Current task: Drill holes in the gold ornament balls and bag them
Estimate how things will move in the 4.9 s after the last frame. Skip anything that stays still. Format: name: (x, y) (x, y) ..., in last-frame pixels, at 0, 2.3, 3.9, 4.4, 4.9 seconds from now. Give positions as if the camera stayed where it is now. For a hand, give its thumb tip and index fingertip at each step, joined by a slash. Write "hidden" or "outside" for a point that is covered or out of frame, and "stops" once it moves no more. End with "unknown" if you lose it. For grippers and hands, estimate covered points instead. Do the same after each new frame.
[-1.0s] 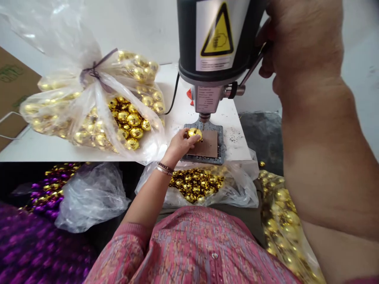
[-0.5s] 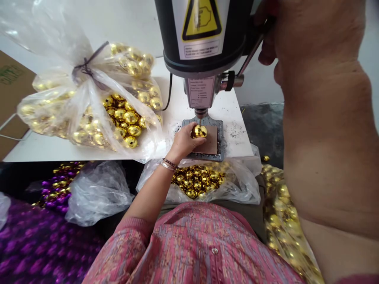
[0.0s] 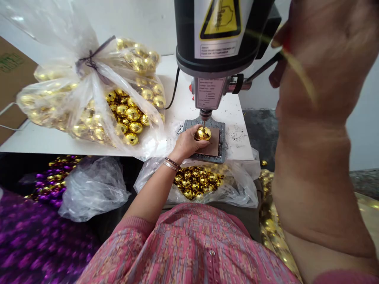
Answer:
gold ornament ball: hidden (137, 130) (200, 132) (203, 133) (204, 134)
drill press lever with red knob: (265, 67) hidden hidden (266, 64) (255, 101)
left hand: (207, 143)/(204, 127) (137, 136)/(137, 130) (203, 139)/(200, 127) (207, 143)/(205, 130) (207, 143)/(205, 131)

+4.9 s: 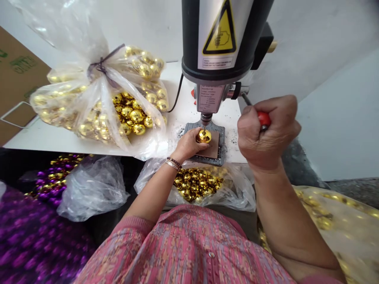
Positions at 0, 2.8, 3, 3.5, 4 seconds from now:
gold ornament ball: hidden (175, 138) (189, 138) (197, 136) (204, 136)
drill press lever with red knob: (251, 107) (259, 82) (257, 81) (259, 73) (260, 71)
left hand: (207, 145)/(205, 135) (174, 142)/(171, 130) (192, 143)/(189, 130) (199, 139)/(196, 130) (206, 143)/(205, 130)
right hand: (245, 109)/(246, 114) (292, 32)/(288, 59) (291, 25)/(286, 54) outside/(298, 32) outside/(299, 19)

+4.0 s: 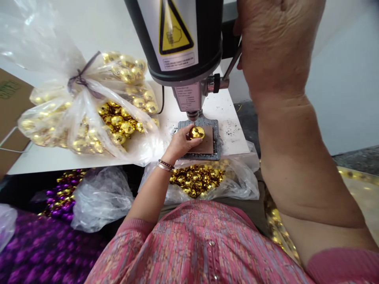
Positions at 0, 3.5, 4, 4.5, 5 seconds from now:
gold ornament ball: hidden (183, 138) (191, 133) (197, 135) (199, 135)
drill press lever with red knob: (235, 60) hidden hidden (236, 56) (232, 98)
left hand: (200, 139)/(198, 127) (188, 141)/(184, 136) (196, 137)/(189, 131) (201, 142)/(199, 130) (201, 143)/(199, 132)

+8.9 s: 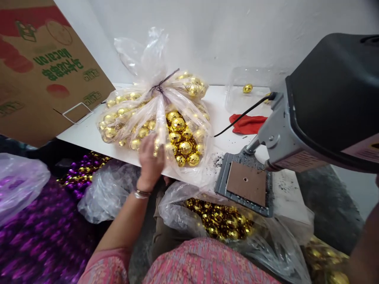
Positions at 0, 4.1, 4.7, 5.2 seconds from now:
gold ornament ball: hidden (237, 168) (241, 170) (246, 173)
left hand: (161, 143)/(154, 133) (244, 171)/(237, 166) (248, 179)/(241, 163) (247, 184)/(248, 164)

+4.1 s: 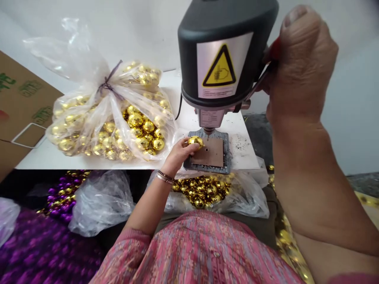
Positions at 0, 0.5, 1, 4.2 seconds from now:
gold ornament ball: (195, 143) (202, 144) (208, 146) hidden
left hand: (199, 144)/(197, 141) (207, 150)/(202, 138) (210, 154)/(208, 137) (191, 152)/(193, 148)

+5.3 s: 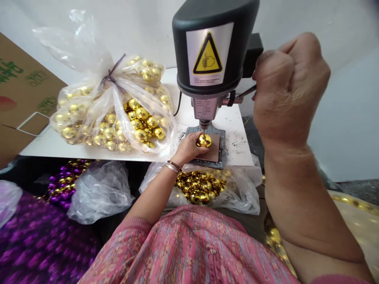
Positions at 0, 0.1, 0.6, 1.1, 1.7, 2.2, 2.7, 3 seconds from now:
gold ornament ball: (204, 141) (205, 141) (205, 141) (206, 141) (200, 149) hidden hidden hidden
gold ornament ball: hidden hidden hidden hidden hidden (159, 133) (169, 133) (193, 139)
drill press lever with red knob: (250, 91) (248, 96) (245, 113) (243, 118) (248, 96) stops
left hand: (205, 150)/(204, 133) (206, 150)/(205, 134) (205, 149)/(204, 134) (207, 150)/(207, 137) (203, 160)/(203, 143) (157, 136)/(159, 129) (171, 135)/(170, 132) (195, 140)/(194, 140)
right hand: (263, 53)/(272, 73) (265, 66)/(269, 86) (243, 119)/(246, 121) (244, 128)/(240, 128) (281, 59)/(268, 83) (279, 72)/(269, 95) (268, 72)/(269, 88) (271, 71)/(273, 85)

